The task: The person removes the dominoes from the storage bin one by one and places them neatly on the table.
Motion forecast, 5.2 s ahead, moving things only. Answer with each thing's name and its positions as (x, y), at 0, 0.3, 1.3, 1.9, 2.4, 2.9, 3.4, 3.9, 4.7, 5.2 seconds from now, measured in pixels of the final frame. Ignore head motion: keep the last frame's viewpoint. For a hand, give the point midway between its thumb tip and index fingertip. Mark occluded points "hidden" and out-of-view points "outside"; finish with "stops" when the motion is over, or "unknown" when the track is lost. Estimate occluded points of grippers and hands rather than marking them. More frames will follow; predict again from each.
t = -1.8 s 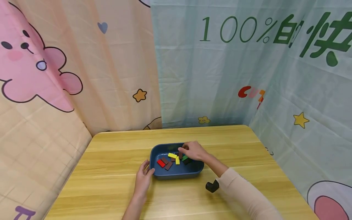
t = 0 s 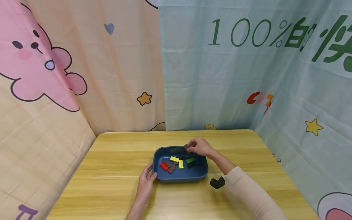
brown domino: (186, 147) (196, 143) (212, 155) stops
right hand: (187, 149) (195, 145) (212, 154) (212, 156) (211, 150) (205, 148) (196, 146) (185, 150) (174, 159) (174, 161)

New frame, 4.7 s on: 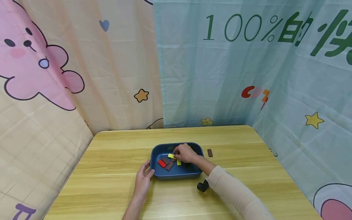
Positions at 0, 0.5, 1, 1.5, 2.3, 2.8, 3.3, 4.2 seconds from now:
yellow domino: (172, 156) (171, 157) (174, 153) (181, 148) (190, 144) (196, 142) (207, 140) (215, 150)
right hand: (172, 156) (172, 158) (175, 155) (181, 151) (190, 148) (198, 145) (208, 145) (216, 153)

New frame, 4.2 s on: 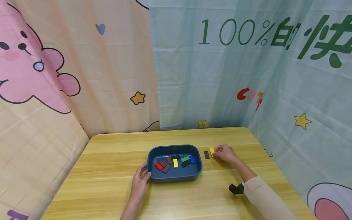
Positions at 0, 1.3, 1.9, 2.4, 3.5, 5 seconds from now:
right hand: (213, 155) (215, 157) (210, 152) (202, 149) (184, 151) (172, 162)

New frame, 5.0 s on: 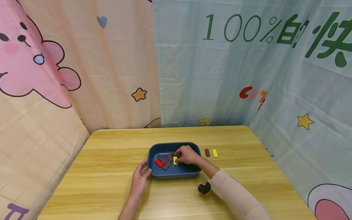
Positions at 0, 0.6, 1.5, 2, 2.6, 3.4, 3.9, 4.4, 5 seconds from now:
yellow domino: (175, 160) (175, 160) (174, 157) (175, 152) (184, 149) (199, 146) (210, 149) (216, 154) (222, 157)
right hand: (173, 160) (172, 161) (171, 155) (173, 151) (182, 147) (197, 144) (208, 146) (215, 151) (221, 154)

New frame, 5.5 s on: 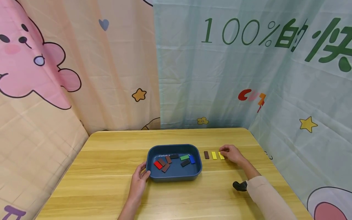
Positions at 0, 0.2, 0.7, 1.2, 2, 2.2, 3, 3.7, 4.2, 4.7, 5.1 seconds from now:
black domino: (185, 163) (185, 163) (185, 163) (185, 163) (185, 163) (185, 163) (185, 163) (184, 160) (183, 158) (182, 154) (183, 153)
right hand: (220, 153) (220, 153) (216, 149) (208, 147) (192, 148) (188, 148) (178, 160) (180, 164) (178, 162) (177, 155) (179, 151)

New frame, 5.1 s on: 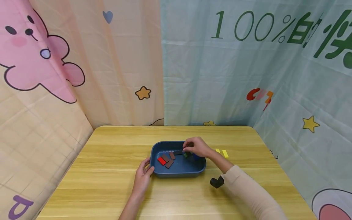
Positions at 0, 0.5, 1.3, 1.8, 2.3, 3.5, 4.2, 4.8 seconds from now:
black domino: (186, 152) (191, 147) (208, 148) (226, 151) (233, 157) stops
right hand: (182, 150) (187, 146) (204, 144) (223, 146) (231, 153) (210, 144) (185, 149) (163, 158)

